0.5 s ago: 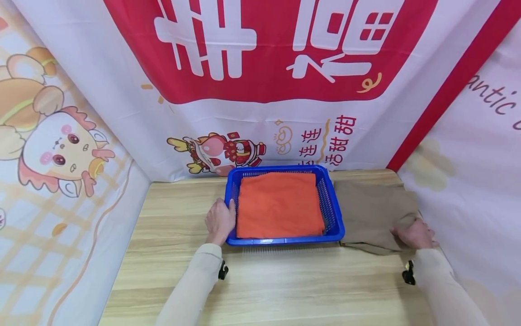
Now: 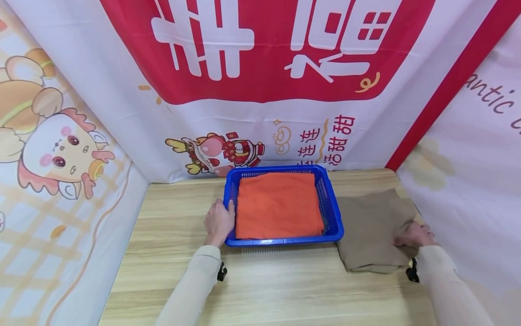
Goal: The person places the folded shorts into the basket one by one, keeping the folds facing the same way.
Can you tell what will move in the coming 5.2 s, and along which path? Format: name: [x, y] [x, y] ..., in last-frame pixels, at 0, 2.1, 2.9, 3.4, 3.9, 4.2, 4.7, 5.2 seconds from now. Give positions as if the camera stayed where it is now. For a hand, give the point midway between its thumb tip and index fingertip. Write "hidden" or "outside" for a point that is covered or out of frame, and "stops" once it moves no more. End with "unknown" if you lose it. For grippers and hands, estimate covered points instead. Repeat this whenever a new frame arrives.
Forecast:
folded khaki shorts: [377, 231] [374, 262] [373, 263] [372, 263] [369, 266] [370, 266] [375, 268] [390, 268]
left hand: [224, 203] [228, 243] [268, 255] [301, 257] [324, 259] [330, 259] [338, 256] [354, 261]
right hand: [398, 236] [398, 263] unknown

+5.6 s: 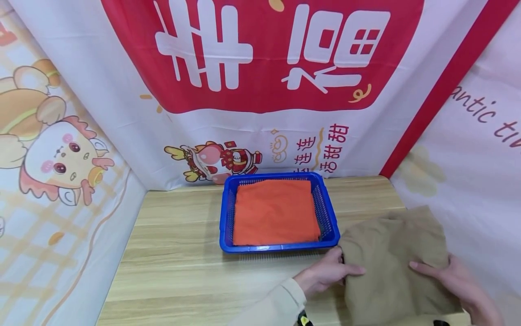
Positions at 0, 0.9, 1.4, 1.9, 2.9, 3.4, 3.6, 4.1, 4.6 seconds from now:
folded khaki shorts: [395, 266] [365, 238] [338, 226] [311, 213] [282, 206] [279, 209] [279, 210] [278, 210] hidden
left hand: [359, 262] [323, 233] [299, 220] [272, 207] [245, 201] [244, 203] [242, 205] [241, 199] unknown
right hand: [416, 258] [386, 229] [361, 219] [336, 207] [306, 202] [304, 204] [305, 202] [307, 195] unknown

